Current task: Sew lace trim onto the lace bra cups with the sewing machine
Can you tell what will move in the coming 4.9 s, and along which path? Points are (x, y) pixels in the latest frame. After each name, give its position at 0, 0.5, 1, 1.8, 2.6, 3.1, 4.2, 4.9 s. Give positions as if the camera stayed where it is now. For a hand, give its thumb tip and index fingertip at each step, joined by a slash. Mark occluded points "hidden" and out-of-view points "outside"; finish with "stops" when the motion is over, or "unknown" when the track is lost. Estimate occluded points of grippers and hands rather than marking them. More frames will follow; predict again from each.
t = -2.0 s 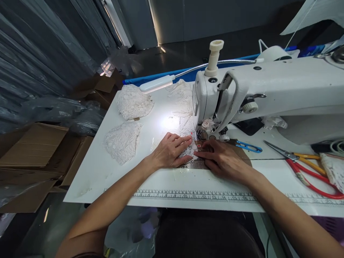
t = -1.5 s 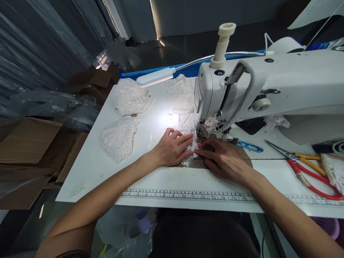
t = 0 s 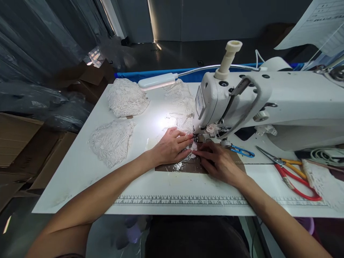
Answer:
white lace bra cup: (184, 136) (184, 133) (183, 131) (181, 131) (182, 130) (182, 130) (181, 130) (180, 128)
blue thread snips: (241, 151) (241, 151) (241, 151) (241, 151) (241, 151) (237, 149) (229, 151) hidden
left hand: (191, 152)/(194, 143) (191, 151)/(195, 148) (192, 146)/(192, 143) (191, 147)/(192, 147) (191, 149)/(192, 149) (192, 150)/(193, 149) (190, 145)/(194, 147) (192, 141)/(191, 134)
right hand: (202, 160)/(192, 153) (202, 160)/(191, 152) (203, 154)/(193, 146) (206, 152)/(201, 150) (206, 155)/(196, 150) (233, 153)/(229, 145) (230, 153)/(228, 158) (204, 144)/(205, 145)

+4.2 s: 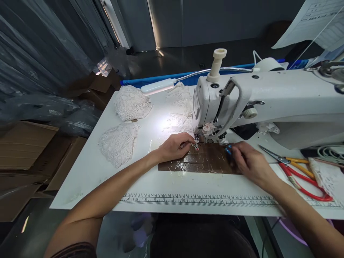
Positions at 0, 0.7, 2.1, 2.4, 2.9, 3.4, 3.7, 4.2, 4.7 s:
left hand: (191, 145)/(194, 147) (193, 141)/(192, 134) (193, 149)/(194, 148) (193, 149)/(193, 149) (192, 149)/(194, 149) (192, 148)/(193, 148) (192, 148)/(191, 150) (192, 151)/(192, 150) (191, 151)/(193, 146)
right hand: (231, 152)/(229, 157) (204, 143)/(206, 145) (205, 158)/(195, 151) (204, 158)/(195, 151) (208, 149)/(198, 145) (206, 151)/(197, 145) stops

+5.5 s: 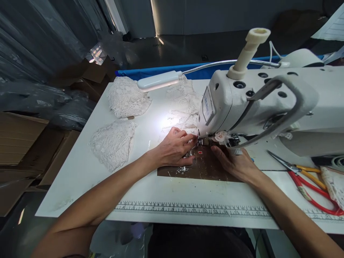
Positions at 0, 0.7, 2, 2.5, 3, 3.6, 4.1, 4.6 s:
white lace bra cup: hidden hidden (112, 147) (104, 153) (143, 188) (134, 175) (163, 172) (188, 169)
white lace bra cup: hidden hidden hidden hidden (107, 156) (107, 156) (107, 156) (132, 163)
left hand: (196, 156)/(197, 144) (195, 151)/(196, 142) (115, 154)/(116, 156) (117, 163)/(117, 164) (156, 214)/(151, 203) (154, 216)/(150, 200) (126, 161)/(120, 150) (124, 158)/(124, 161)

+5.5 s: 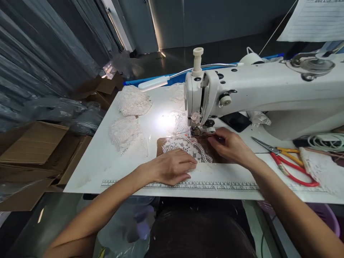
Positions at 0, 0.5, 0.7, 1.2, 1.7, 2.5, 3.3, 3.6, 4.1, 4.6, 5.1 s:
white lace bra cup: (185, 153) (181, 151) (180, 150) (178, 152) (177, 152) (175, 155) (175, 162) (176, 163) (172, 162) (163, 164) (163, 161)
white lace bra cup: (135, 144) (135, 144) (135, 144) (135, 144) (135, 144) (135, 144) (132, 153) (142, 162) (144, 153) (144, 156) (141, 159)
blue thread snips: (218, 138) (219, 143) (200, 146) (193, 150) (188, 154) (207, 150) (203, 156) (203, 155) (198, 160) (177, 166) (179, 152)
left hand: (190, 173)/(194, 170) (184, 155)/(191, 158) (189, 154)/(188, 148) (187, 153)/(188, 139) (187, 157)/(189, 140) (195, 193)/(197, 179) (127, 151)/(121, 162) (152, 150)/(159, 147) (134, 135)/(141, 134) (136, 154)/(139, 155) (165, 155)/(166, 151)
right hand: (211, 139)/(207, 137) (217, 143)/(219, 148) (203, 150)/(205, 151) (194, 151)/(194, 155) (188, 154)/(192, 157) (195, 156)/(199, 151) (193, 162)/(193, 157) (194, 161)/(192, 156) (188, 164)/(187, 160) (167, 174)/(165, 163) (167, 156)/(171, 162)

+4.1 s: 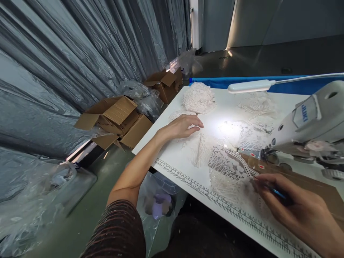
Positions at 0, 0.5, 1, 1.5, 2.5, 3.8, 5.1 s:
white lace bra cup: (252, 136) (252, 136) (252, 136) (252, 136) (252, 136) (251, 133) (257, 126)
white lace bra cup: (233, 176) (227, 174) (225, 170) (221, 167) (231, 171) (240, 164) (243, 163)
white lace bra cup: (200, 150) (201, 153) (193, 150) (186, 147) stops
blue thread snips: (277, 193) (247, 185) (251, 170) (242, 163) (266, 175) outside outside
left hand: (197, 130)/(203, 131) (193, 148)/(195, 150) (233, 165)/(230, 161) (233, 163)/(220, 166) (213, 150)/(212, 152) (251, 137)/(253, 140) (247, 166)/(260, 164)
right hand: (261, 191)/(257, 184) (231, 186)/(229, 173) (231, 167)/(232, 175) (243, 164)/(241, 179) (269, 177)/(260, 183) (276, 164)/(271, 168) (269, 172)/(272, 179)

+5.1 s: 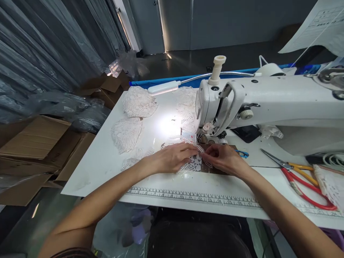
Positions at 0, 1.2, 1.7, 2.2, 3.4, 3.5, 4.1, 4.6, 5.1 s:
white lace bra cup: (185, 154) (184, 152) (188, 153) (188, 152) (187, 151) (187, 151) (187, 150) (188, 149) (188, 144)
left hand: (188, 156)/(196, 150) (194, 156)/(196, 158) (193, 155)/(194, 158) (193, 156)/(195, 158) (193, 155)/(196, 153) (193, 154)/(195, 152) (192, 155)/(196, 150) (193, 153)/(196, 148) (194, 151)/(197, 146)
right hand: (203, 154)/(207, 158) (210, 148)/(205, 146) (204, 155)/(196, 149) (208, 153)/(199, 145) (206, 161)/(196, 156) (206, 162)/(196, 157) (206, 162)/(196, 157) (205, 160)/(196, 155) (205, 158)/(196, 153)

